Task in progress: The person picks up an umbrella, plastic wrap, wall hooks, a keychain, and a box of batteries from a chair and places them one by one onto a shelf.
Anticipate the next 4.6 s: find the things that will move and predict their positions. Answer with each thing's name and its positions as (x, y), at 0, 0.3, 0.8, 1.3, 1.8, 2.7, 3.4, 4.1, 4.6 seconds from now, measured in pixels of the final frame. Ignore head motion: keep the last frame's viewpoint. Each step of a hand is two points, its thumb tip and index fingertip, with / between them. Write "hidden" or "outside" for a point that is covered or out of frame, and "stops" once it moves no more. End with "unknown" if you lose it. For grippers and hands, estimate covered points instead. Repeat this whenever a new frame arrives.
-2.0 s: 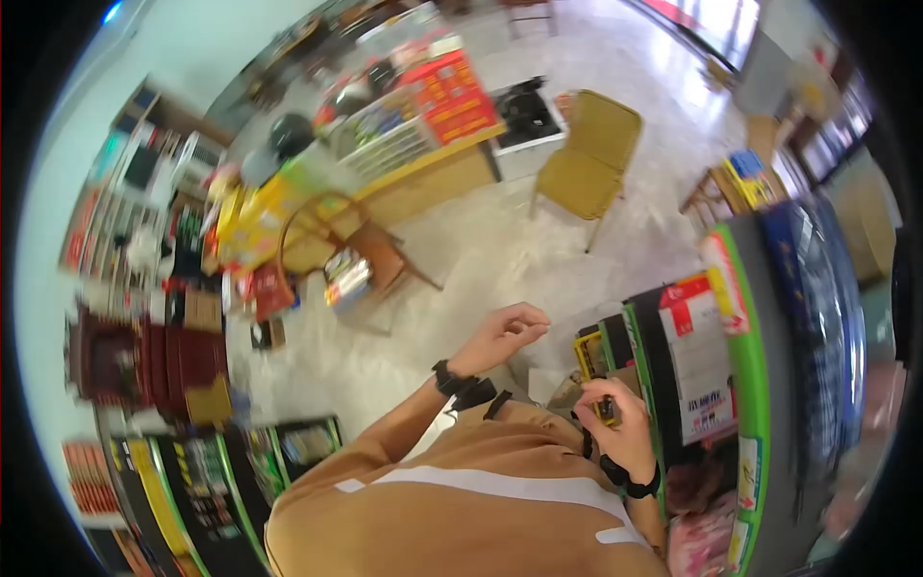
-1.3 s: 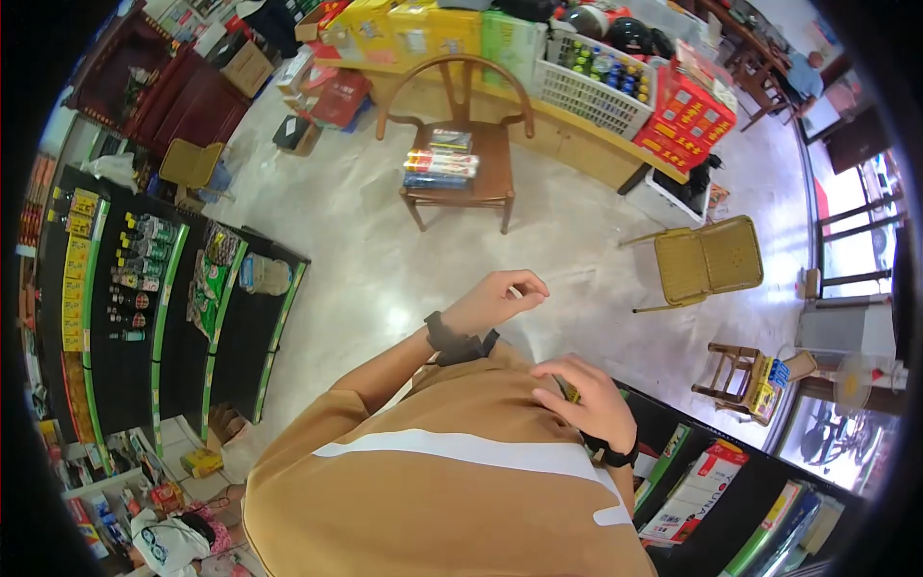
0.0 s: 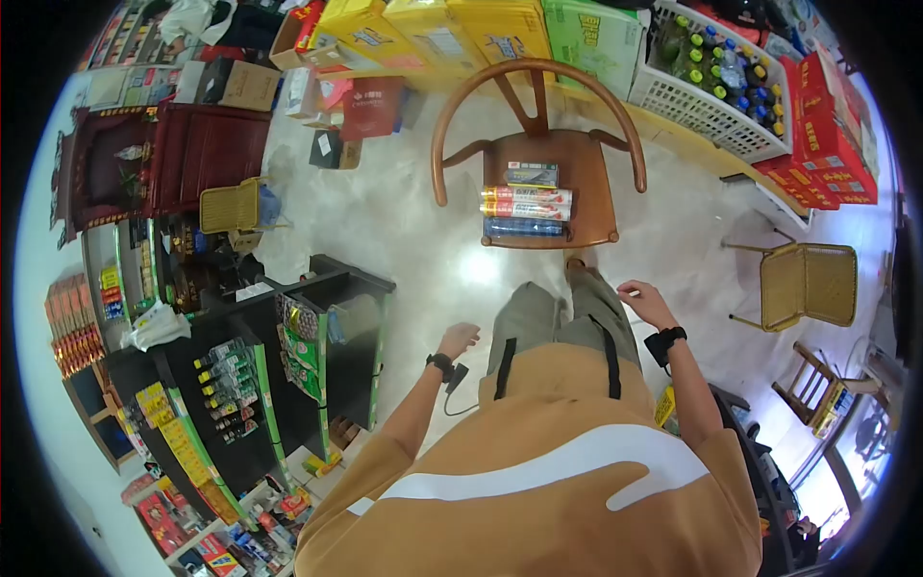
blue plaid folded umbrella: (525, 226) (525, 226) (523, 227) (524, 259) (558, 349) outside outside stops
left hand: (475, 329)/(477, 332) (472, 289)/(473, 285) (493, 235)/(484, 223) (491, 261)/(488, 251) (511, 309)/(534, 291) (715, 550)/(735, 549) unknown
right hand: (620, 296)/(619, 291) (600, 283)/(604, 277) (543, 233)/(559, 225) (561, 267)/(571, 269) (579, 406)/(595, 403) outside outside outside outside

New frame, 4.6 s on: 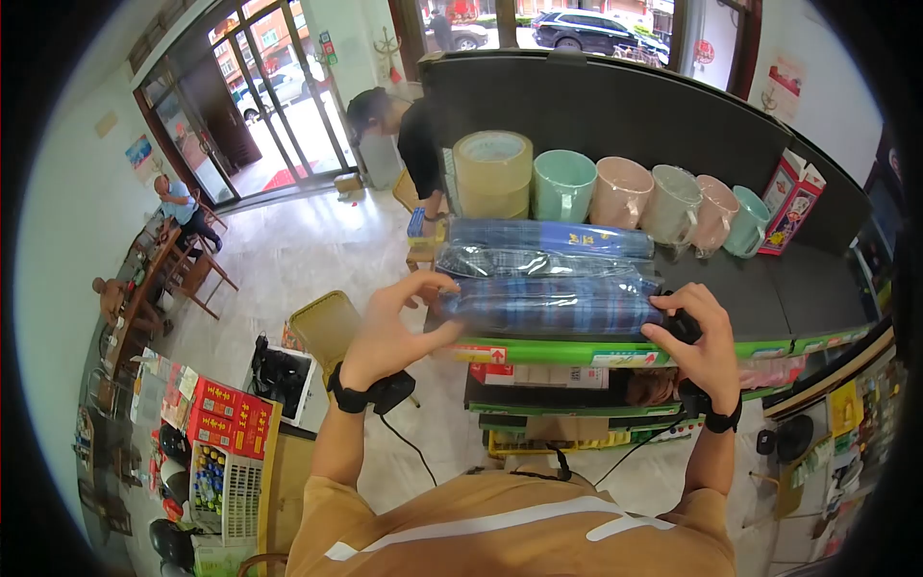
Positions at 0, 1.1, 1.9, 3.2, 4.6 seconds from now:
left hand: (458, 327)/(453, 291) outside outside outside outside
right hand: (653, 332)/(661, 304) (621, 500)/(618, 502) (446, 521)/(448, 519) (338, 574)/(343, 572) outside

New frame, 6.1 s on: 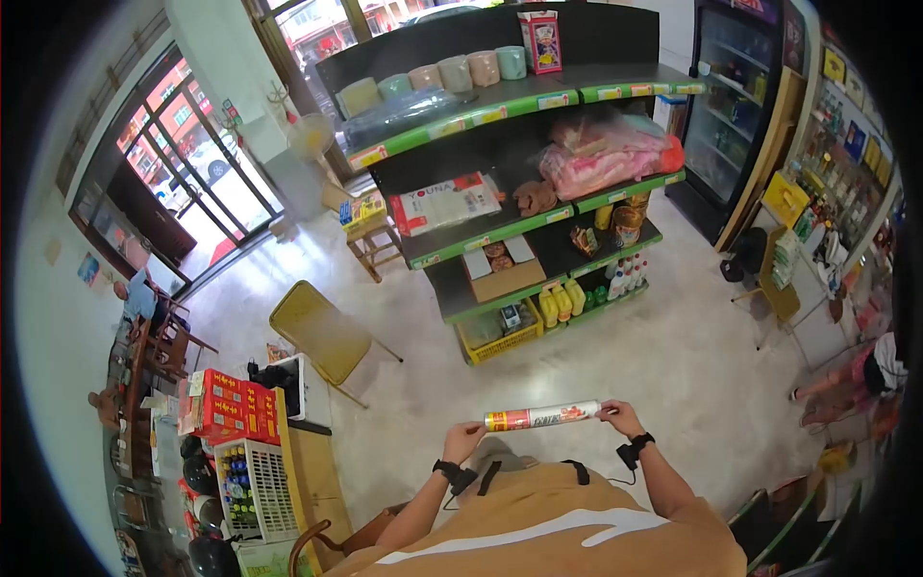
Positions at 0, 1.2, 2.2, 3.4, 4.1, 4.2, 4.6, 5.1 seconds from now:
roll of plastic wrap: (542, 415) (533, 93) (510, 78) stops
left hand: (485, 427)/(483, 424) (473, 114)/(468, 109) (461, 85)/(455, 90) (538, 129)/(536, 127) (553, 231)/(548, 231) (547, 239)/(542, 239) (535, 342)/(530, 339) (539, 472)/(535, 470)
right hand: (596, 414)/(599, 409) (606, 87)/(604, 87) (559, 62)/(559, 67) (604, 129)/(598, 126) (609, 270)/(591, 281) (608, 278)/(590, 290) (580, 353)/(577, 366) (530, 443)/(529, 450)

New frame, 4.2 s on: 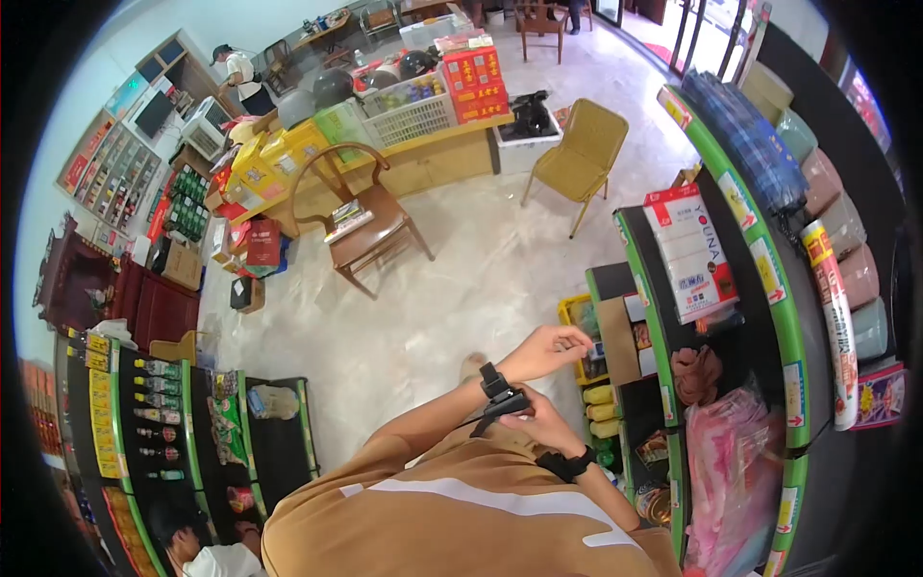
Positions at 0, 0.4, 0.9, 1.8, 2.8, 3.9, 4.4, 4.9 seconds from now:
roll of plastic wrap: (349, 226) (349, 226) (349, 226) (349, 226) (349, 226) (351, 230) (342, 220) (320, 139)
left hand: (583, 354)/(588, 350) (469, 323)/(477, 320) (368, 316)/(374, 315) (313, 250)/(317, 251) (297, 206)/(295, 212) (330, 238)/(328, 246) (317, 231)/(319, 236) (294, 143)/(297, 144)
right hand: (499, 417)/(498, 392) (434, 361)/(431, 360) (378, 303)/(378, 304) (319, 216)/(320, 220) (327, 180)/(330, 182) (373, 212)/(377, 218) (366, 202)/(371, 207) (345, 138)/(348, 141)

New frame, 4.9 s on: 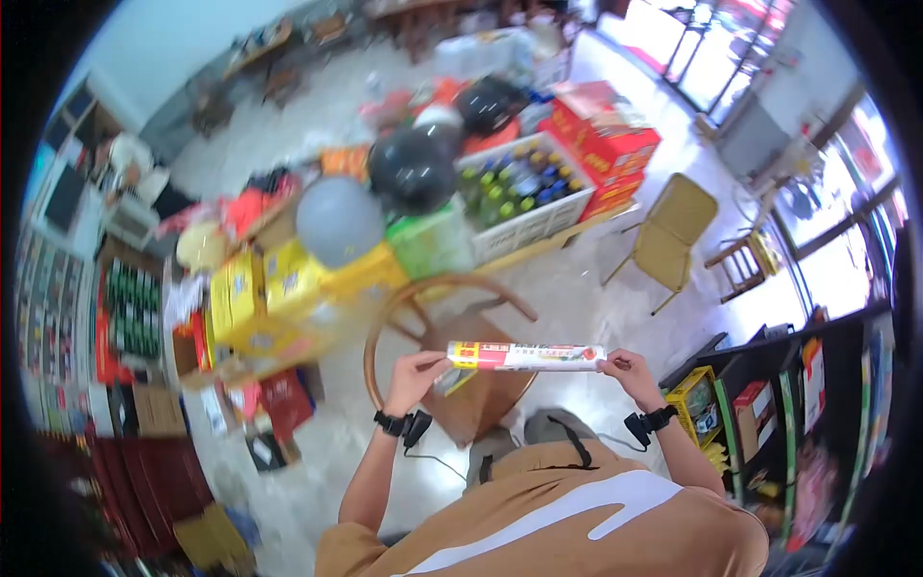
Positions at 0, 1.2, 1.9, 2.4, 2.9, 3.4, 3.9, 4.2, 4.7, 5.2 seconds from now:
roll of plastic wrap: (525, 356) (783, 486) (819, 500) (848, 477) (866, 457) (865, 451) (865, 447) stops
left hand: (447, 362)/(447, 356) (785, 448)/(788, 439) (831, 460)/(835, 456) (856, 444)/(860, 438) (867, 447)/(876, 432) unknown
right hand: (602, 365)/(602, 366) (773, 537)/(777, 537) (805, 545)/(805, 544) unknown

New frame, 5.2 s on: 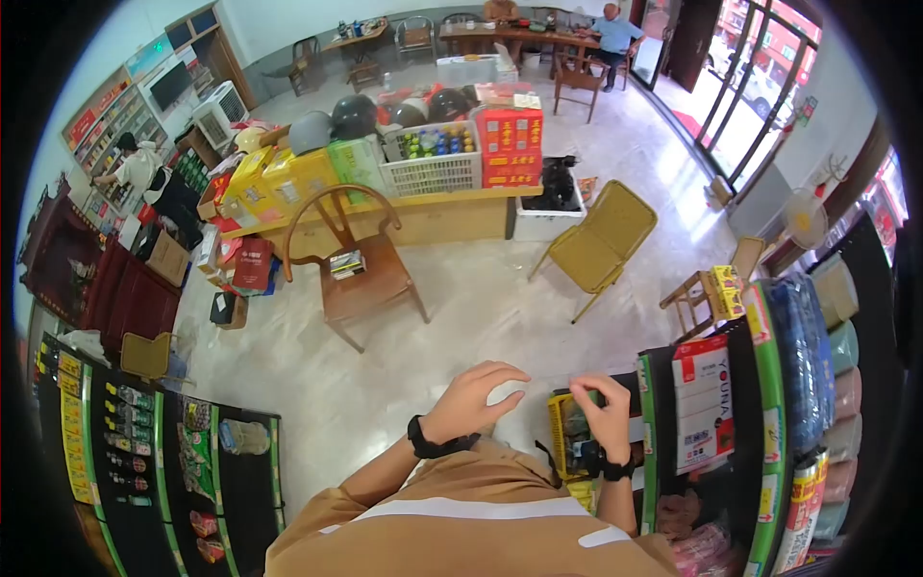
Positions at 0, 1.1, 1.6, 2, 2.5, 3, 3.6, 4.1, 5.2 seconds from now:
pack of white wall hooks: hidden (527, 103) (527, 103) (527, 103) (527, 103) (527, 100) (535, 129) (544, 154) (481, 395)
left hand: (518, 399)/(525, 383) (486, 195)/(488, 195) (490, 154)/(493, 156) (491, 105)/(495, 110) (514, 86)/(515, 90) (516, 89)/(516, 93) (516, 117)/(519, 123) (527, 134)/(529, 141) (496, 356)/(501, 363)
right hand: (577, 389)/(577, 382) (546, 192)/(540, 191) (536, 153)/(533, 155) (535, 120)/(532, 121) (545, 99)/(546, 102) (541, 102)/(541, 104) (538, 126)/(538, 129) (533, 155)/(541, 158) (443, 385)/(442, 390)

